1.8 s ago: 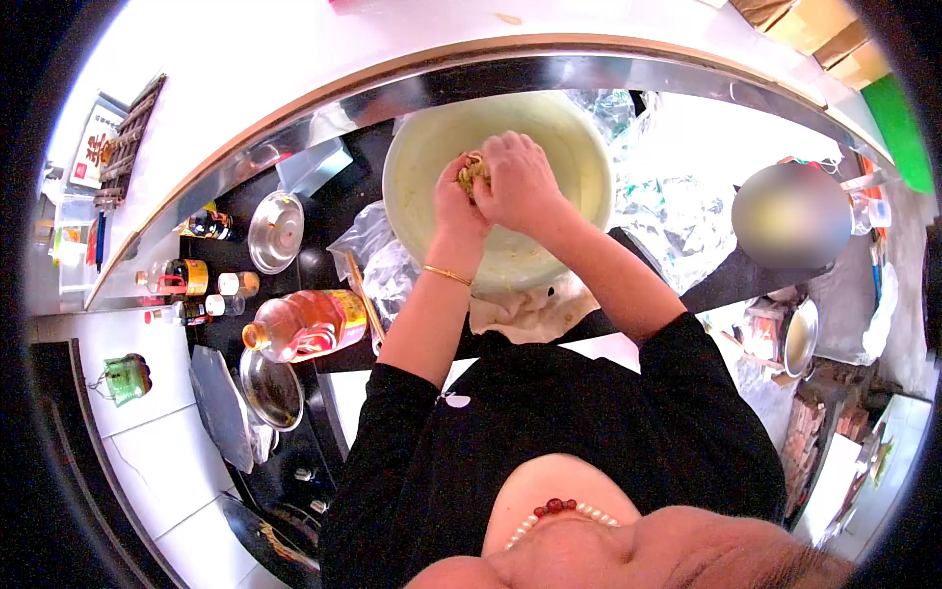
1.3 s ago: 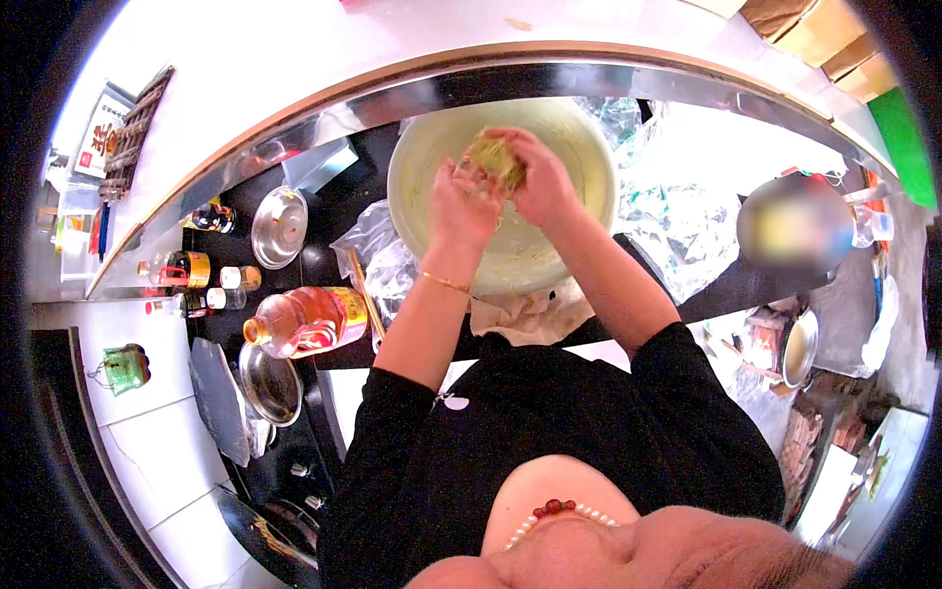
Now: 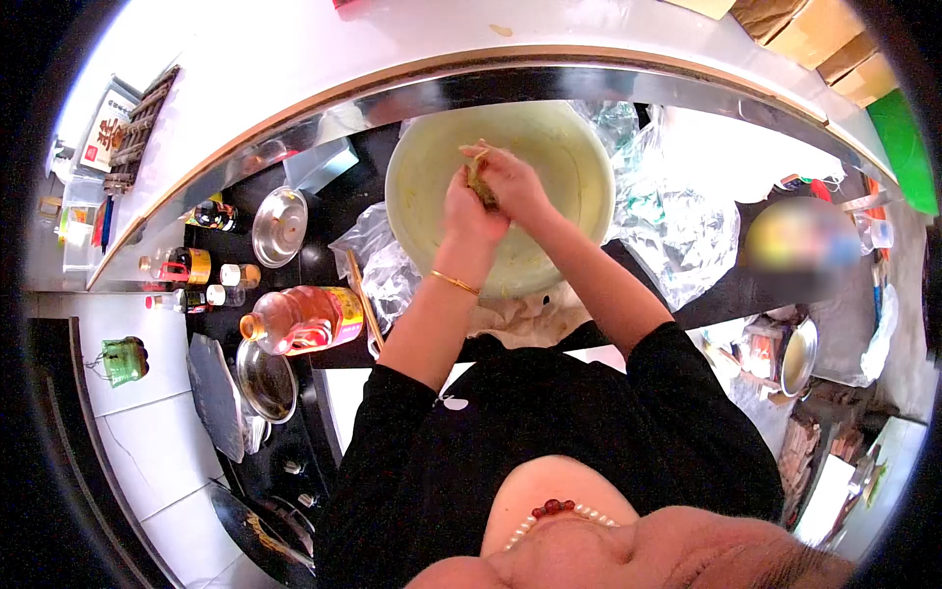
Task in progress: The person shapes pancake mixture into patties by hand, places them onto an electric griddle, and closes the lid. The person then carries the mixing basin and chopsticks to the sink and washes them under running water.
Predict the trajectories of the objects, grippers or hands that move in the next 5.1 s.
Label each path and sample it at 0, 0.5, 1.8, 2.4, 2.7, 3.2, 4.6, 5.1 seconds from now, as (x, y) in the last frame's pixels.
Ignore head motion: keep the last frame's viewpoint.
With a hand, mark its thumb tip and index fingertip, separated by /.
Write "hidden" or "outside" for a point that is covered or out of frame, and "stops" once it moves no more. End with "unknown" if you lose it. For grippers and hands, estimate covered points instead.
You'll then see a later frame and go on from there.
shredded vegetable patty: (480, 177) (471, 163) (381, 325) outside outside outside stops
left hand: (463, 163)/(490, 148) (462, 144)/(485, 130) (339, 331)/(356, 303) outside outside outside outside outside
right hand: (488, 166)/(472, 147) (476, 157)/(467, 137) (400, 350)/(370, 313) outside outside (353, 582)/(346, 579) outside outside

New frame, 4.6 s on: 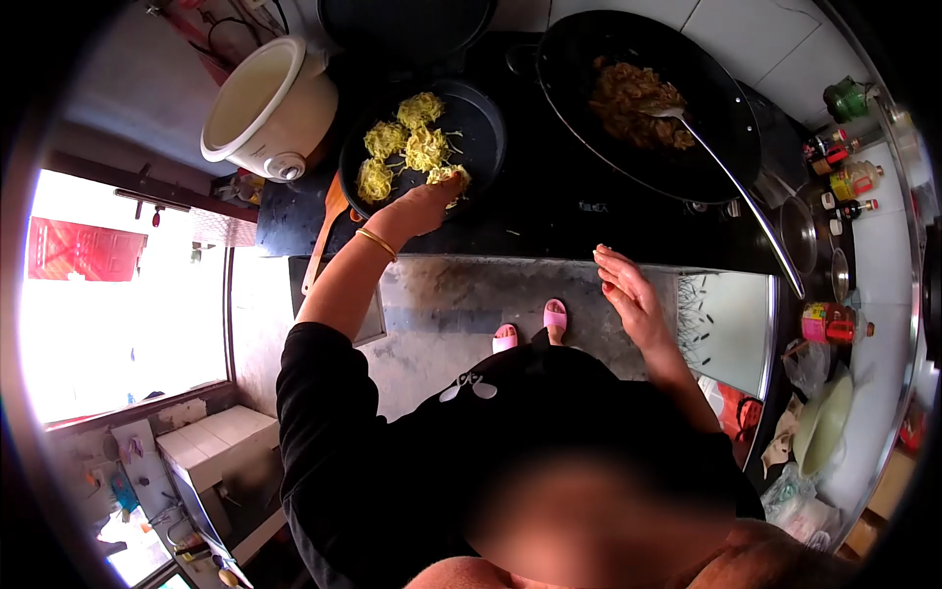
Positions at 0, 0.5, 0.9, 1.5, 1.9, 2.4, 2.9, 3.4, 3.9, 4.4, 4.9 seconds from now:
pink electric griddle lid: (406, 21) (406, 21) (406, 21) (406, 21) (406, 21) (406, 21) (406, 21) outside (396, 5) (381, 60) (410, 141)
left hand: (432, 207)/(460, 184) (435, 204)/(456, 198) (447, 191)/(466, 178) (438, 187)/(457, 175) (435, 175)/(455, 177) (355, 162)/(366, 162) (278, 282)/(285, 277) (270, 319)/(276, 313) (258, 330)/(265, 326) (256, 362)/(261, 357) (266, 387)/(271, 386)
right hand: (610, 285)/(603, 257) (604, 289)/(598, 260) (597, 289)/(592, 260) (615, 227)/(568, 212) (507, 213)/(478, 199) (399, 105)/(380, 104) outside outside outside (368, 27)/(376, 23) (422, 233)/(421, 222)

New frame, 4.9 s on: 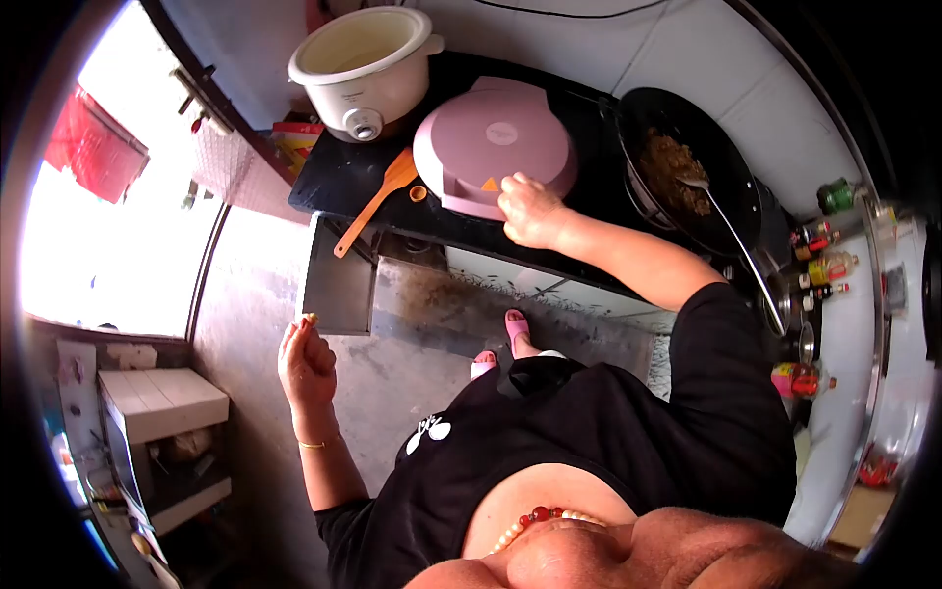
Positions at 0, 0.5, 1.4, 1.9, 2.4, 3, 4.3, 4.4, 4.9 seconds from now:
pale green plastic basin: (789, 463) (789, 463) (795, 476) (795, 487) (703, 499) (174, 447) (117, 484) (118, 485) (121, 472)
left hand: (303, 323)/(310, 322) (361, 296)/(369, 302) (695, 363)/(699, 373) (564, 500)/(581, 501) outside outside outside outside (164, 553)/(164, 551)
right hand: (512, 218)/(512, 208) (588, 264)/(598, 251) (769, 490)/(767, 486) (757, 498)/(758, 496) (655, 529)/(655, 524) (238, 452)/(239, 454) (120, 464)/(122, 465) (120, 464)/(124, 465) (168, 464)/(172, 465)

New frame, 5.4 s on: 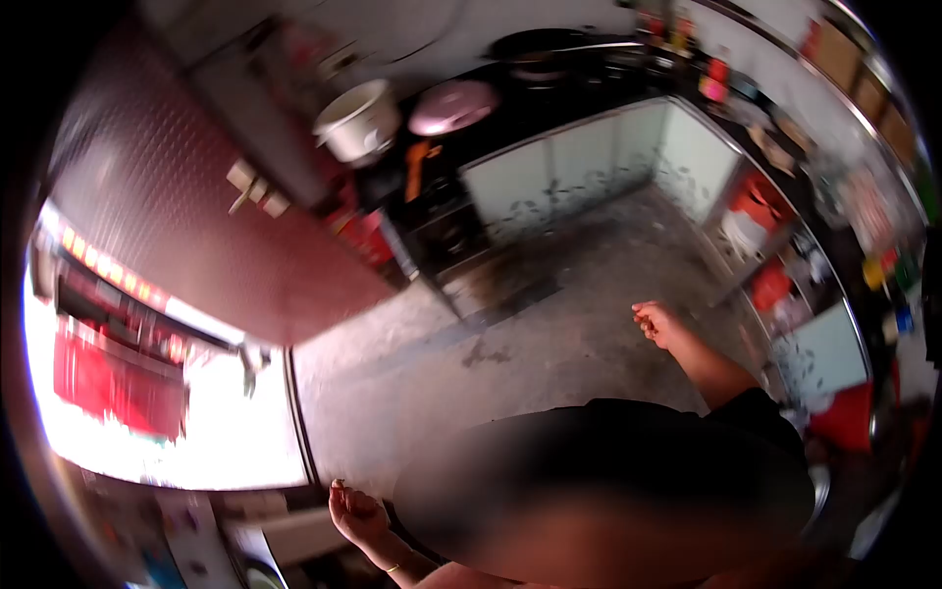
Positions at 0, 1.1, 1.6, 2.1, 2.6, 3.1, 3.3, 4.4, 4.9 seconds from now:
pair of wooden chopsticks: (719, 110) (719, 110) (722, 105) (725, 106) (698, 100) (420, 235) (334, 336) outside outside
left hand: (330, 491)/(336, 488) (514, 120)/(523, 121) (577, 102)/(587, 101) (578, 121)/(583, 121) (499, 336)/(508, 324) outside outside outside outside
right hand: (636, 310)/(635, 310) (722, 109)/(726, 119) (713, 103)/(720, 104) (722, 99)/(724, 103) (700, 110)/(697, 104) (455, 250)/(435, 245) (368, 340)/(351, 338) outside outside

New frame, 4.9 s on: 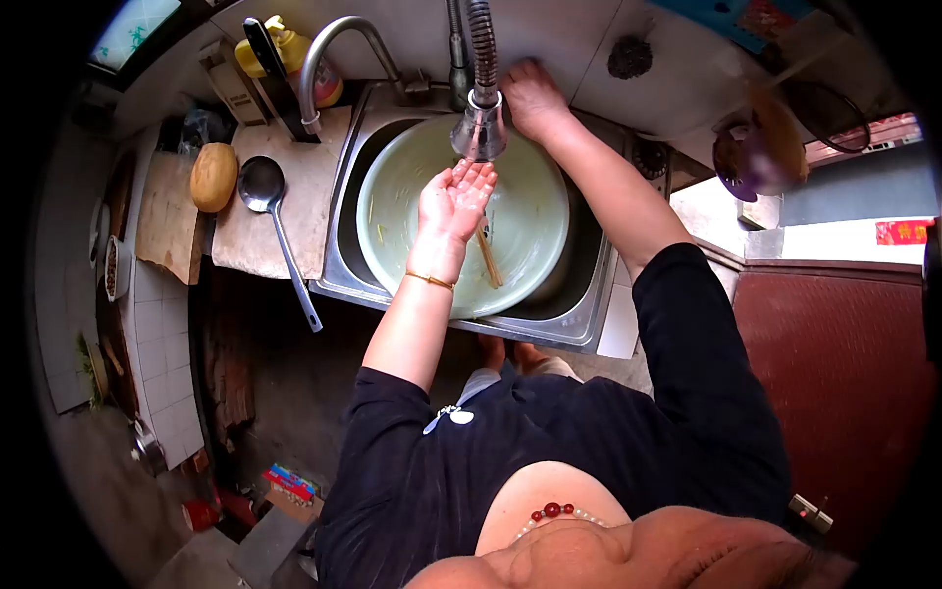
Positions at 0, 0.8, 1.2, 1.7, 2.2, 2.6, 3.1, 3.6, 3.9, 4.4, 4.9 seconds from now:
pair of wooden chopsticks: (486, 252) (486, 252) (486, 252) (483, 254) (473, 234) (478, 245) (463, 251) (460, 248) (456, 238) (461, 230) (463, 233)
left hand: (450, 171)/(470, 161) (460, 150)/(478, 142) (470, 152)/(470, 151) (483, 235)/(488, 231) (475, 228)/(479, 228) (477, 262)/(480, 270) (467, 244)/(471, 255) (465, 247)/(468, 259) (451, 265)/(461, 274) (456, 240)/(470, 238) (464, 237)/(476, 232)
right hand: (515, 97)/(508, 82) (506, 117)/(498, 110) (467, 152)/(452, 155) (478, 207)/(483, 211) (458, 204)/(456, 213) (506, 160)/(499, 161) (470, 179)/(461, 186) (460, 176)/(460, 182) (500, 173)/(501, 170) (715, 164)/(725, 138) (704, 162)/(707, 147)

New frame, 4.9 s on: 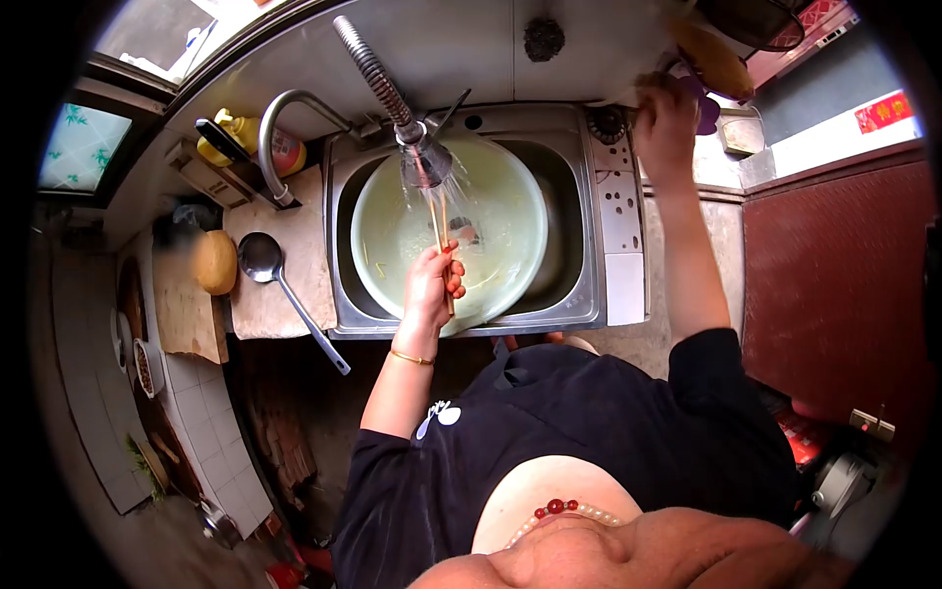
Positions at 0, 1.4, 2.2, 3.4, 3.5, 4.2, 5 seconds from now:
pair of wooden chopsticks: (443, 250) (450, 244) (454, 254) (444, 245) (443, 247) (442, 248) (435, 270)
small dark scouring pad: hidden (457, 199) (467, 182) hidden hidden hidden (442, 210)
left hand: (446, 253)/(456, 246) (454, 252)/(462, 258) (453, 262)/(460, 269) (447, 248)/(445, 256) (449, 250)/(447, 258) stops
right hand: (643, 112)/(640, 97) (443, 199)/(447, 199) (451, 181)/(449, 183) (420, 170)/(448, 159) (421, 167)/(450, 159) (440, 197)/(451, 177) (431, 192)/(418, 190)

